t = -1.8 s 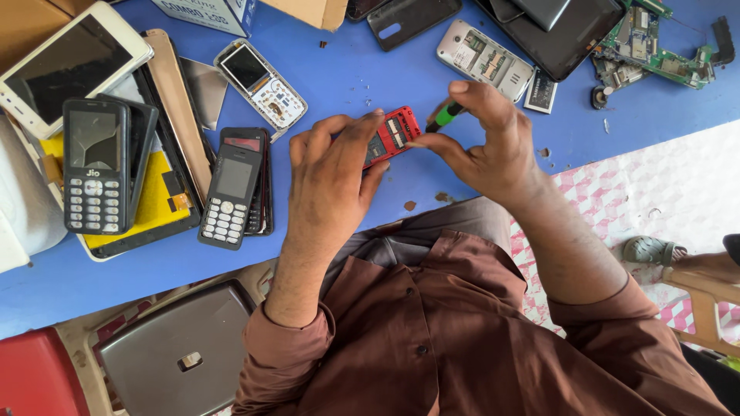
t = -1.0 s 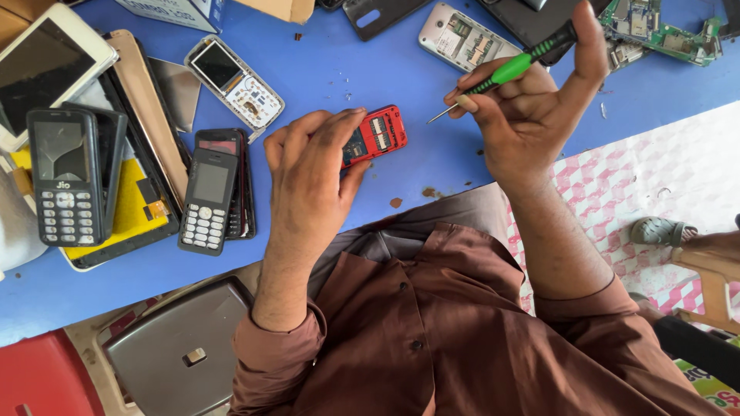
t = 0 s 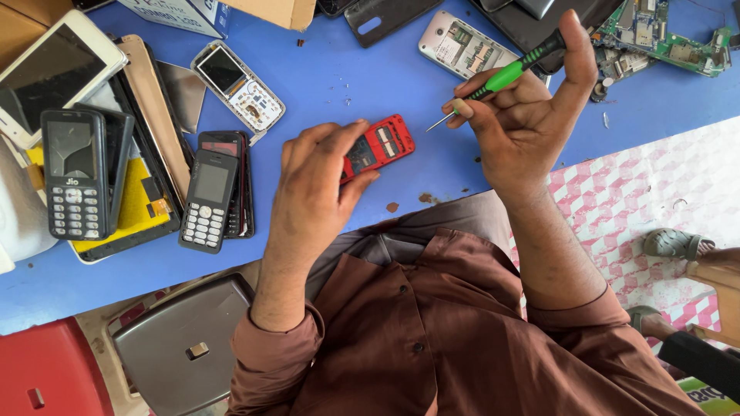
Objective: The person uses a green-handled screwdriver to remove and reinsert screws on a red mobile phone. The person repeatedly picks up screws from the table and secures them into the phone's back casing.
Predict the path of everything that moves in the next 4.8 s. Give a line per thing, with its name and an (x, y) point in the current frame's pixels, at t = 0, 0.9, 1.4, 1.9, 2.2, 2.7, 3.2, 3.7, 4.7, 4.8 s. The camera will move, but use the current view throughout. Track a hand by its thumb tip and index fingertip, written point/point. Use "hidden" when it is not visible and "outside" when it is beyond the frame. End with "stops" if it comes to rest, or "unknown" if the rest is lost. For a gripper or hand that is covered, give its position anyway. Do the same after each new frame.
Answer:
green and black screwdriver: (502, 79) (505, 80) (501, 78) (467, 121) (434, 141) (430, 148) (480, 83) stops
left hand: (377, 177)/(361, 123) (355, 87)/(337, 87) (353, 91)/(342, 89) (339, 172)/(319, 167) (326, 180)/(296, 173) (326, 181)/(297, 169) (326, 116)/(318, 103) (312, 105)/(304, 88) (345, 103)/(339, 109) (352, 105)/(349, 107)
right hand: (466, 97)/(571, 34) (468, 99)/(572, 39) (464, 96)/(569, 37) (422, 137)/(544, 65) (392, 160)/(515, 91) (393, 162)/(503, 121) (450, 96)/(545, 51) (448, 101)/(541, 48) (449, 102)/(547, 47) (449, 102)/(547, 49)

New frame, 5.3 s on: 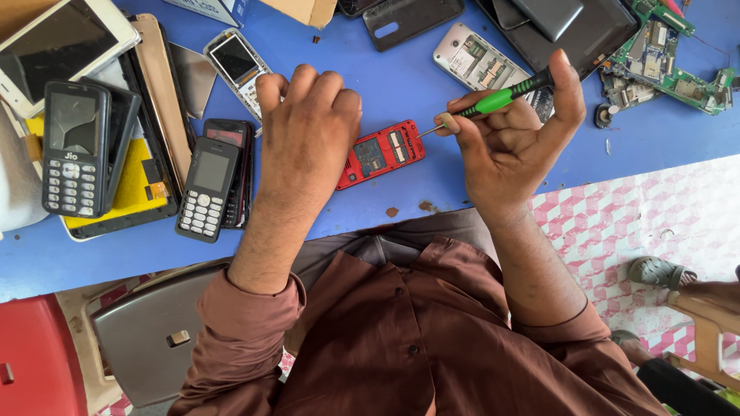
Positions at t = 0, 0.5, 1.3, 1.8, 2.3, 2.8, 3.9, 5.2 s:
green and black screwdriver: (493, 102) (491, 102) (491, 103) (495, 100) (498, 109) (496, 109) (486, 209) (485, 253)
left hand: (354, 105)/(346, 116) (350, 113)/(345, 112) (301, 152)/(290, 153) (329, 114)/(327, 109) (352, 91)/(338, 94) (343, 114)/(334, 115) (355, 202)/(371, 198) (353, 207)/(367, 206)
right hand: (457, 115)/(560, 71) (455, 112)/(557, 70) (456, 113)/(556, 76) (460, 110)/(562, 72) (461, 119)/(566, 78) (463, 119)/(567, 78) (438, 208)/(449, 182) (567, 265)/(453, 237)

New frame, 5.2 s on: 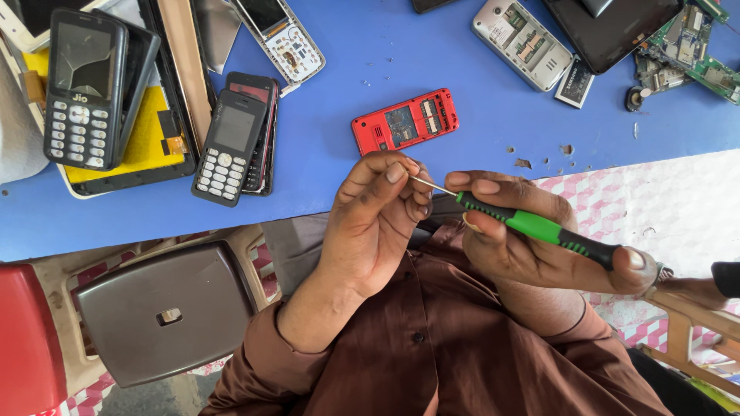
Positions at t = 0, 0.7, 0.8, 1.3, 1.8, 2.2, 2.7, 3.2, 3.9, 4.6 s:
green and black screwdriver: (530, 224) (538, 226) (539, 222) (540, 206) (538, 195) (550, 178) (548, 201) (551, 200) (546, 218) (550, 218)
tiny screw: (410, 176) (416, 180) (415, 180) (419, 173) (420, 175) (424, 178) (418, 191) stops
left hand: (391, 171)/(406, 170) (399, 181)/(411, 177) (398, 184)/(409, 177) (405, 175)/(414, 168) (412, 175)/(417, 167) (405, 184)/(413, 172) (405, 192)/(413, 182) (408, 187)/(419, 180) (410, 192)/(416, 188) (414, 197)/(419, 184)
right hand: (625, 236)/(491, 209) (502, 219)/(505, 190) (511, 218)/(543, 191) (502, 190)/(629, 218) (494, 186)/(632, 195) (517, 175)/(616, 151) (509, 198)/(651, 198) (513, 197)/(648, 197) (509, 193)/(637, 232) (517, 198)/(647, 232)

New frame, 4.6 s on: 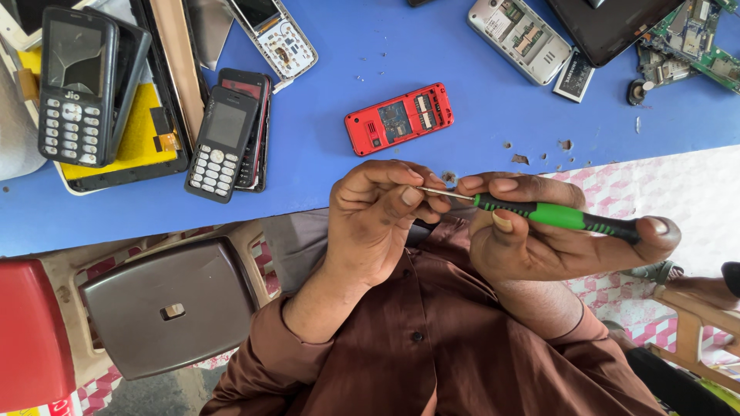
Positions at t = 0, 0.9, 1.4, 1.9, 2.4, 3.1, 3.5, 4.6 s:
green and black screwdriver: (549, 215) (548, 180) (550, 190) (553, 195) (547, 203) (441, 148) (402, 135) (392, 139)
tiny screw: (420, 187) (422, 191) (418, 198) (417, 194) (418, 179) (370, 157) hidden hidden
left hand: (409, 193)/(414, 180) (413, 192)/(411, 181) (410, 209)/(408, 196) (410, 198)/(406, 185) (416, 198)/(414, 172) (367, 179)/(368, 150) (362, 178)/(356, 148) (365, 180)/(355, 150)
right hand: (514, 194)/(651, 230) (517, 176)/(634, 155) (520, 185)/(633, 168) (524, 187)/(652, 172) (501, 184)/(633, 193) (408, 147)/(478, 133) (379, 138)/(422, 108) (372, 139)/(407, 107)

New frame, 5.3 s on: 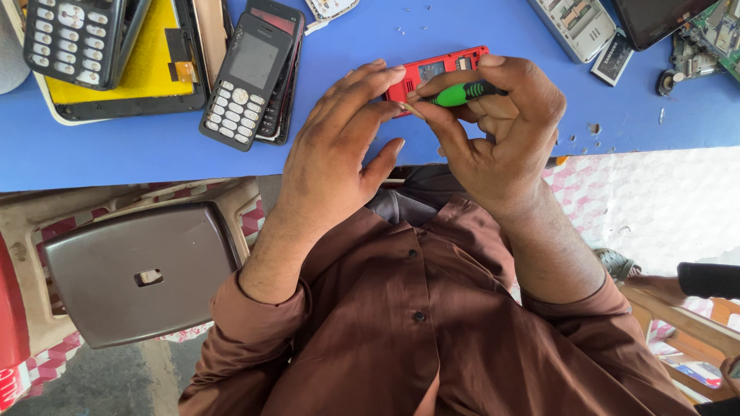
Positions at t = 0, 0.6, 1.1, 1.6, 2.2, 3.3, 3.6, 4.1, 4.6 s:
green and black screwdriver: (453, 95) (443, 114) (411, 117) (414, 113) (408, 110) (430, 107) (426, 102) (419, 93) (406, 103)
left hand: (400, 143)/(398, 110) (388, 131)/(393, 109) (373, 124)/(390, 82) (372, 116)/(383, 90) (368, 117)/(379, 97) (370, 116)/(383, 90) (363, 115)/(381, 92) (361, 112)/(384, 85) (361, 109)/(381, 87)
right hand: (420, 96)/(487, 55) (417, 116)/(465, 85) (396, 123)/(413, 101) (386, 118)/(415, 82) (380, 126)/(420, 81) (386, 121)/(432, 72) (389, 123)/(417, 88) (382, 109)/(421, 51) (389, 124)/(415, 83)

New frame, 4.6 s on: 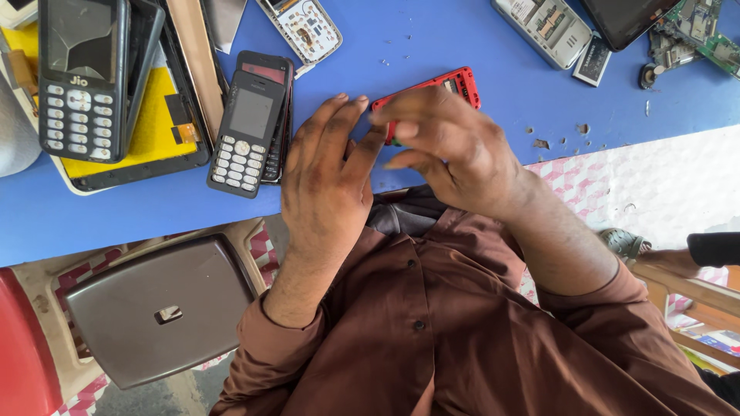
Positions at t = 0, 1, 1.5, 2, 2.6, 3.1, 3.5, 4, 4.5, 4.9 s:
green and black screwdriver: (400, 139) (435, 132) (553, 22) outside outside outside outside outside outside outside
left hand: (357, 143)/(375, 121) (363, 149)/(378, 119) (396, 144)/(382, 112) (398, 138)/(384, 107) (401, 132)/(385, 99) (401, 129)/(386, 95) (409, 124)/(385, 82) (409, 47)/(408, 29) (414, 38)/(419, 31) (416, 27)/(412, 24)
right hand: (386, 157)/(408, 124) (398, 154)/(430, 117) (520, 43)/outside outside outside outside outside outside outside outside

